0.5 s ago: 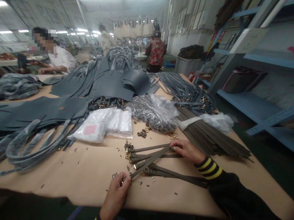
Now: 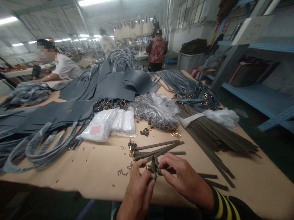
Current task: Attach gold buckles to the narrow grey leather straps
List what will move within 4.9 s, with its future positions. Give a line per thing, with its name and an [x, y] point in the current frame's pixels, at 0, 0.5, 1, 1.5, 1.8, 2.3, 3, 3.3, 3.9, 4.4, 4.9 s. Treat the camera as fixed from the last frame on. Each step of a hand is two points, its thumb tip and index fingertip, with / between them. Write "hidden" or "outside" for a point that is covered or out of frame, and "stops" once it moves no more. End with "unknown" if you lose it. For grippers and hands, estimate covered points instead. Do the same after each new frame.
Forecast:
narrow grey strap with gold buckle: [154, 166] [164, 187] [166, 188] [164, 190] [168, 187] [177, 178] [175, 164] [168, 170] [166, 185] [165, 191] [162, 187]
left hand: [150, 181]/[153, 182] [160, 193]/[159, 198] [163, 197]/[165, 200] [163, 196]/[167, 198] [169, 202]/[176, 201] [181, 196]/[182, 199] [157, 175]/[157, 182] [156, 177]/[155, 184] [159, 184]/[158, 186] [160, 190]/[161, 193] [160, 185]/[161, 190]
right hand: [165, 171]/[161, 175] [169, 180]/[170, 180] [167, 183]/[166, 185] [164, 182]/[166, 184] [166, 177]/[168, 180] [179, 158]/[183, 166] [194, 148]/[197, 141] [174, 170]/[171, 166] [168, 186]/[174, 195] [166, 191]/[177, 198] [160, 191]/[163, 202]

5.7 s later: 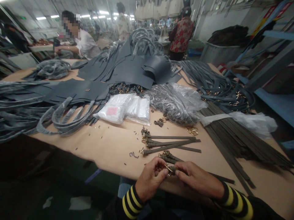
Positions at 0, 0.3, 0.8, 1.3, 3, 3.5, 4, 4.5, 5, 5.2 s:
narrow grey strap with gold buckle: [173, 170] [171, 168] [173, 161] hidden hidden hidden hidden hidden hidden hidden
bunch of buckled grey straps: [170, 144] [170, 144] [170, 144] [167, 143] outside hidden hidden hidden hidden hidden
left hand: [168, 170]/[167, 168] [167, 168]/[165, 169] [158, 158]/[156, 163] [139, 150]/[138, 146] [161, 142]/[159, 136] [161, 141]/[159, 136] [162, 141]/[158, 135] [160, 145]/[158, 140] stops
right hand: [176, 171]/[180, 180] [173, 168]/[175, 177] [178, 163]/[176, 164] [162, 161]/[160, 138] outside unknown

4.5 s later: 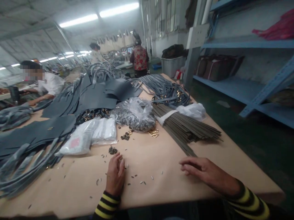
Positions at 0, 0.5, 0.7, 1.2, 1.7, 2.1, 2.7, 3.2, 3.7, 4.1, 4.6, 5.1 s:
narrow grey slotted leather strap: hidden hidden hidden [135, 198] [125, 205] [125, 200] [124, 203] [133, 187] [124, 199] [129, 197] [126, 202] [129, 174]
left hand: [123, 161]/[123, 157] [122, 162]/[122, 158] [122, 164]/[121, 157] [128, 186]/[132, 193] [120, 188]/[124, 194] [121, 200]/[127, 196] [121, 206]/[124, 211] [113, 212]/[122, 216] [112, 191]/[118, 197] [114, 192]/[119, 197] [114, 194]/[118, 193] [113, 164]/[117, 163]
right hand: [184, 167]/[180, 168] [168, 132]/[168, 133] [173, 138]/[173, 140] [134, 202]/[136, 207] [122, 211]/[128, 212] [120, 204]/[126, 207] [117, 208]/[126, 209] [128, 188]/[135, 191] [120, 200]/[130, 204] [127, 201]/[127, 200] [123, 203]/[125, 210] [122, 172]/[131, 180]

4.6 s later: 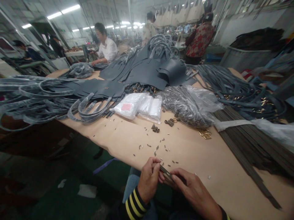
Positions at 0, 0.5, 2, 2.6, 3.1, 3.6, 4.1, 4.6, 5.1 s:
narrow grey slotted leather strap: [172, 176] [179, 155] [179, 163] [176, 164] [180, 152] [195, 137] [202, 139] [191, 163] [189, 166]
gold buckle: hidden hidden hidden hidden hidden hidden [182, 125] [178, 161] [178, 167]
small grey keeper loop: hidden [157, 134] [176, 159] hidden hidden hidden hidden hidden hidden
left hand: [161, 163]/[162, 164] [159, 138]/[162, 139] [179, 159]/[174, 162] [177, 160]/[173, 164] [170, 140]/[168, 145] [178, 119]/[179, 122] [181, 121]/[182, 127] [181, 158]/[181, 167] [180, 167]/[182, 177]
right hand: [170, 175]/[169, 181] [174, 151]/[177, 161] [180, 162]/[182, 171] [174, 164]/[173, 167] [180, 155]/[183, 158] [192, 136]/[190, 141] [197, 138]/[195, 141] [179, 162]/[181, 169] [180, 166]/[183, 175]

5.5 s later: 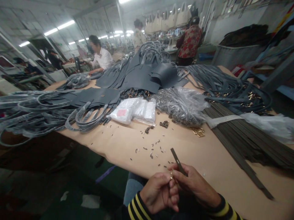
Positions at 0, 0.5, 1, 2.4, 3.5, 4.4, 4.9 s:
narrow grey slotted leather strap: [181, 168] [179, 169] [179, 172] [179, 170] [171, 177] [184, 176] [185, 177]
gold buckle: [171, 175] [172, 182] [170, 175] [171, 178] [168, 178] [171, 178] [171, 178]
left hand: [172, 175]/[175, 187] [174, 176]/[171, 180] [176, 177]/[174, 184] [173, 178]/[169, 176] [172, 180]/[171, 179] stops
right hand: [171, 171]/[171, 173] [170, 173]/[178, 182] [170, 173]/[174, 182] [170, 171]/[173, 179] [179, 181]/[173, 182] [173, 178]/[176, 185] [174, 177]/[177, 186]

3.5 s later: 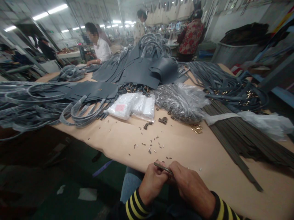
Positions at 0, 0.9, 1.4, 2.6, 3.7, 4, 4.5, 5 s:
narrow grey slotted leather strap: [169, 172] [182, 171] [183, 171] [188, 185] [184, 185] [180, 186] [174, 183] [173, 181]
gold buckle: [166, 173] [169, 173] [170, 173] [172, 181] [173, 181] [182, 187] [178, 184] [177, 183]
left hand: [170, 175]/[169, 174] [172, 172]/[169, 174] [170, 170]/[168, 175] [169, 176]/[170, 185] [171, 178]/[172, 184] [179, 180]/[180, 190] [178, 184]/[173, 184] [176, 178]/[173, 182]
right hand: [176, 175]/[171, 176] [171, 173]/[174, 180] [172, 171]/[175, 180] [188, 180]/[199, 194] [187, 181]/[195, 195] [179, 184]/[182, 192] [176, 181]/[178, 188] [177, 182]/[177, 187]

